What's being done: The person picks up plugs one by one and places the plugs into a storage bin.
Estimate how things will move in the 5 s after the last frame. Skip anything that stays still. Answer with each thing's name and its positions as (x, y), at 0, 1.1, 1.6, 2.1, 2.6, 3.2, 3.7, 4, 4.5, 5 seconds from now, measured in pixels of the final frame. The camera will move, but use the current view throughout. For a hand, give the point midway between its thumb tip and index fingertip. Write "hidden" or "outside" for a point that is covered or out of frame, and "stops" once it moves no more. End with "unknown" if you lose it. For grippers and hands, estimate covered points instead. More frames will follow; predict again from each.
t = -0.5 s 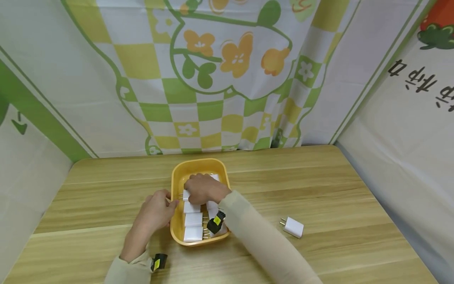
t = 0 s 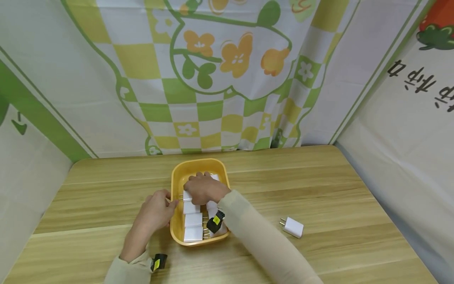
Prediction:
white plug: (294, 228) (294, 228) (294, 228) (294, 228) (293, 226) (286, 220) (259, 206) (245, 199) (220, 184) (201, 177)
right hand: (185, 194) (219, 190) (252, 201) (272, 215) (278, 222) (273, 219) (246, 205) (232, 198) (209, 183) (191, 177)

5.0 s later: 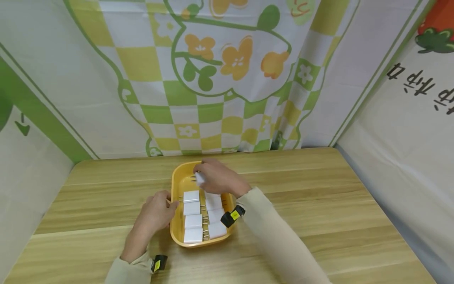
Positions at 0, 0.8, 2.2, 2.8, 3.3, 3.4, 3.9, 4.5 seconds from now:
white plug: (201, 178) (188, 183) (188, 185) (192, 185) (192, 185) (192, 185) (200, 184) hidden
right hand: (192, 178) (184, 182) (189, 186) (187, 177) (221, 182) (222, 187) (229, 196) unknown

